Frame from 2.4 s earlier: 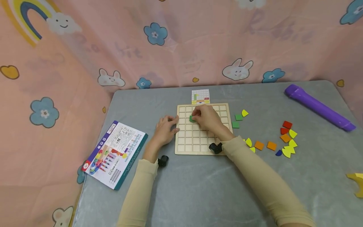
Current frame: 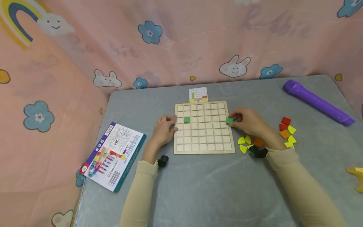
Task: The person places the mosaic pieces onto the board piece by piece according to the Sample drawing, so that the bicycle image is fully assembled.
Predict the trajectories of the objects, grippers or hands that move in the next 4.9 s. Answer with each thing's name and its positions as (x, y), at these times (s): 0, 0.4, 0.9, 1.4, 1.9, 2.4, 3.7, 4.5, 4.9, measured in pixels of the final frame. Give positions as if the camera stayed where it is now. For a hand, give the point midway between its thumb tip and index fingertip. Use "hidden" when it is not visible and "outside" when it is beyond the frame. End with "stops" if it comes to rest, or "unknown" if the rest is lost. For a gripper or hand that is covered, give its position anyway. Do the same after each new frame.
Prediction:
green square tile: (230, 120) (207, 123) (190, 126) (186, 127) stops
green square tile: (237, 115) (237, 115) (237, 115) (237, 115) (237, 115) (237, 114) (223, 116) (187, 132) (187, 133)
right hand: (233, 122) (211, 123) (195, 127) (194, 127) (204, 122) (236, 115) (227, 117) (192, 130) (192, 133)

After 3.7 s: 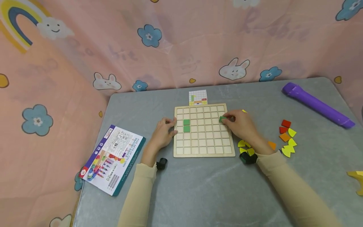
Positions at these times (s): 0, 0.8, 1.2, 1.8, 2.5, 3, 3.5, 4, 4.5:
green square tile: (222, 119) (187, 135) stops
yellow quarter-circle tile: (244, 111) (244, 111) (244, 111) (244, 111) (245, 111) (245, 111) (243, 110) (223, 109) (202, 116)
right hand: (227, 120) (192, 133) (192, 136) (200, 131) (236, 113) (246, 112) (243, 112) (227, 110) (207, 117)

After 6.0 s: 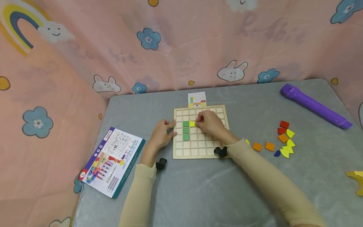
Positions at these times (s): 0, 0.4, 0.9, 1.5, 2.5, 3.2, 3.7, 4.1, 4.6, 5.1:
yellow quarter-circle tile: (247, 142) (247, 142) (247, 142) (247, 143) (218, 137) (181, 143) stops
right hand: (201, 124) (216, 127) (237, 135) (244, 145) (223, 135) (187, 141) (185, 144) (186, 144) (214, 141) (239, 142)

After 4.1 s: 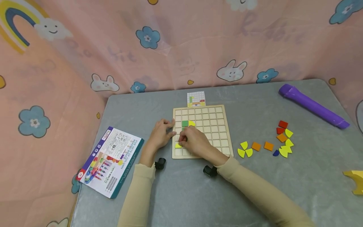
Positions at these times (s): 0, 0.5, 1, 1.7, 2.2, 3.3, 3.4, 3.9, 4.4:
yellow quarter-circle tile: (244, 145) (244, 145) (243, 144) (242, 144) (219, 139) (184, 143) stops
right hand: (185, 144) (213, 140) (238, 142) (243, 144) (222, 141) (189, 144) (190, 144) (191, 144) (213, 144)

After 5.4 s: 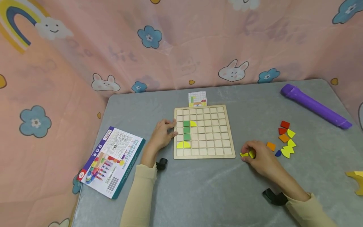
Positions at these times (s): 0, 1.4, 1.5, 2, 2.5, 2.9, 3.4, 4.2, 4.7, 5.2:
yellow quarter-circle tile: (244, 154) (184, 149) (181, 151) stops
yellow quarter-circle tile: (252, 154) (252, 154) (252, 154) (252, 154) (252, 154) (252, 154) (252, 153) (252, 153) (245, 152) (211, 151)
right hand: (245, 156) (188, 151) (186, 152) (185, 151) (203, 146) (237, 144) (255, 152) (254, 154) (245, 153) (214, 151)

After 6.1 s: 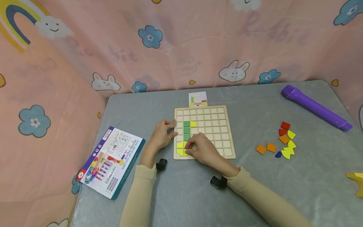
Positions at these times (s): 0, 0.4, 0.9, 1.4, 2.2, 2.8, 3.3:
orange square tile: (261, 149) (261, 149) (261, 149) (261, 149) (247, 146) (213, 144) (198, 144)
right hand: (190, 151) (195, 150) (232, 145) (257, 148) (248, 146) (216, 144) (202, 145)

